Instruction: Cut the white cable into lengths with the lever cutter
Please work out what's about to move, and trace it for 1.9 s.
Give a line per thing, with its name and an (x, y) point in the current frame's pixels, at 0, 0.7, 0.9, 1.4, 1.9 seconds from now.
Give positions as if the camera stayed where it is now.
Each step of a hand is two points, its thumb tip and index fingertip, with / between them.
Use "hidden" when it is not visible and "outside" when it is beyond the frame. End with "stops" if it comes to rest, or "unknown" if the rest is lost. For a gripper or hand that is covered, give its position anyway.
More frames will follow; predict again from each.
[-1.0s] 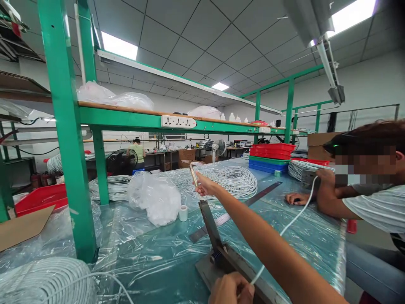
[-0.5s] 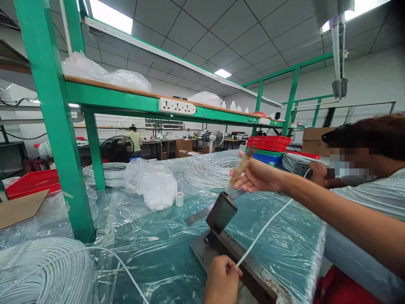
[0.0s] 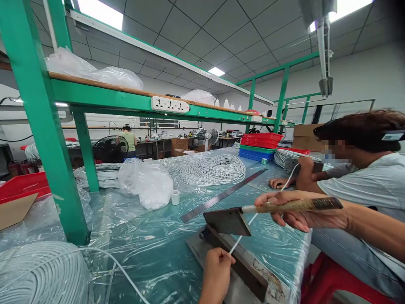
cutter lever with blade: (272, 209) (279, 227) (280, 229) (280, 240) (279, 251)
left hand: (228, 254)/(235, 264) (226, 250)/(222, 265) (226, 250)/(224, 266) (227, 250)/(222, 265) (228, 248)/(222, 263)
right hand: (265, 200)/(257, 205) (297, 234)/(266, 218) (299, 242)/(272, 233) unknown

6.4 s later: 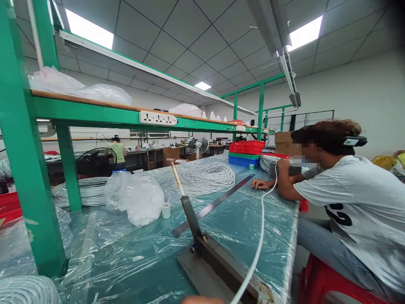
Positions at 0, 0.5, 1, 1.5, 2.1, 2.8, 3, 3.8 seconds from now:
cutter lever with blade: (181, 188) (181, 188) (181, 188) (181, 187) (212, 189) (267, 236) (269, 248) (272, 257)
long white cable: hidden hidden (224, 275) (231, 267) (224, 267) (223, 261) stops

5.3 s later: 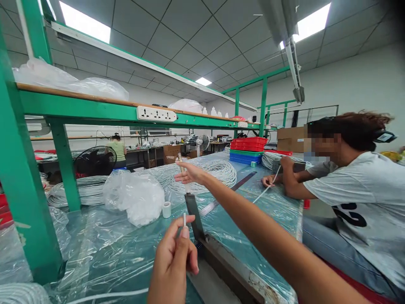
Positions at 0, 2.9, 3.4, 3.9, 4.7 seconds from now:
cutter lever with blade: (185, 182) (182, 190) stops
long white cable: (184, 232) hidden hidden (229, 275) (226, 267)
right hand: (177, 161)/(177, 166) (272, 217)/(252, 232) unknown

